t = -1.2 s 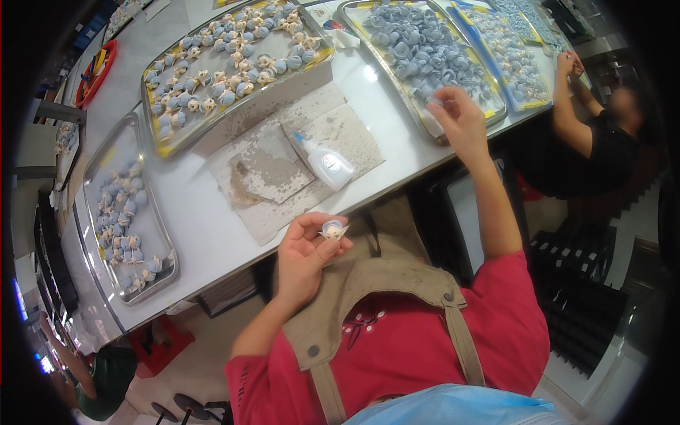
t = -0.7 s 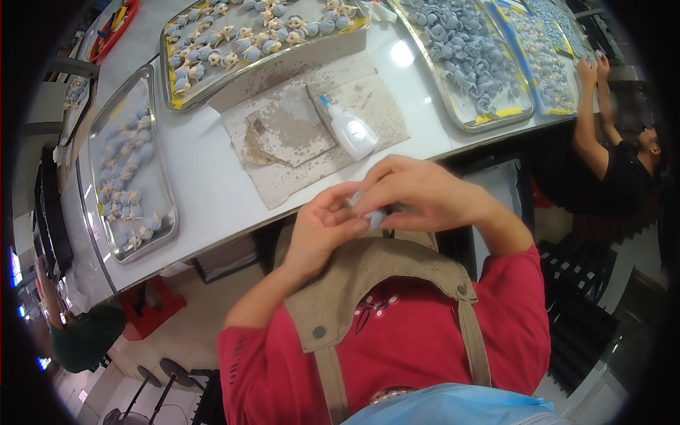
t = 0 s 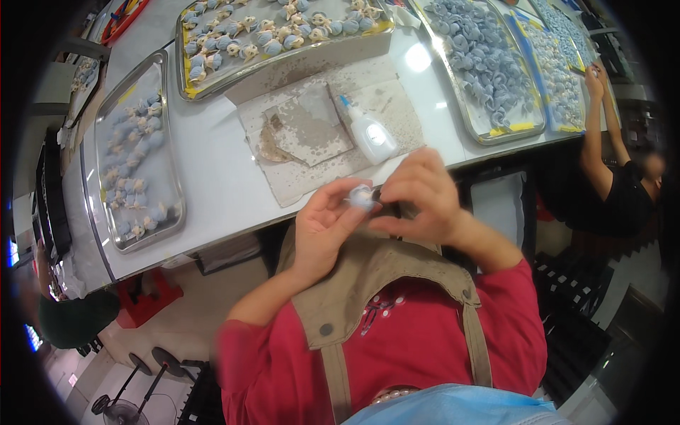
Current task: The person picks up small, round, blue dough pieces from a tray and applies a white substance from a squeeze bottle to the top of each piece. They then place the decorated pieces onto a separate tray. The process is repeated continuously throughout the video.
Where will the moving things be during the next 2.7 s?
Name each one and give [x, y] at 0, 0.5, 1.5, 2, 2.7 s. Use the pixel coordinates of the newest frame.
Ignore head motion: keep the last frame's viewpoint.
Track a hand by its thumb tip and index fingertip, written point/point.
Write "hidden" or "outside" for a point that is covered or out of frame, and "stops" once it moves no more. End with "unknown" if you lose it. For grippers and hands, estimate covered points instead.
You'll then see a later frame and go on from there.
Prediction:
small cream and blue figurine head: [360, 197] [360, 197] [366, 215] [363, 226] [356, 219]
small blue cap piece: [363, 201] [362, 201] [366, 220] [360, 231] [353, 226]
left hand: [359, 210]/[359, 182] [363, 216]/[357, 181] [367, 238]/[366, 200] [362, 244]/[365, 214] [363, 240]/[358, 205]
right hand: [381, 214]/[385, 195] [377, 207]/[382, 200] [371, 235]/[349, 190] [361, 243]/[341, 207] [368, 232]/[338, 192]

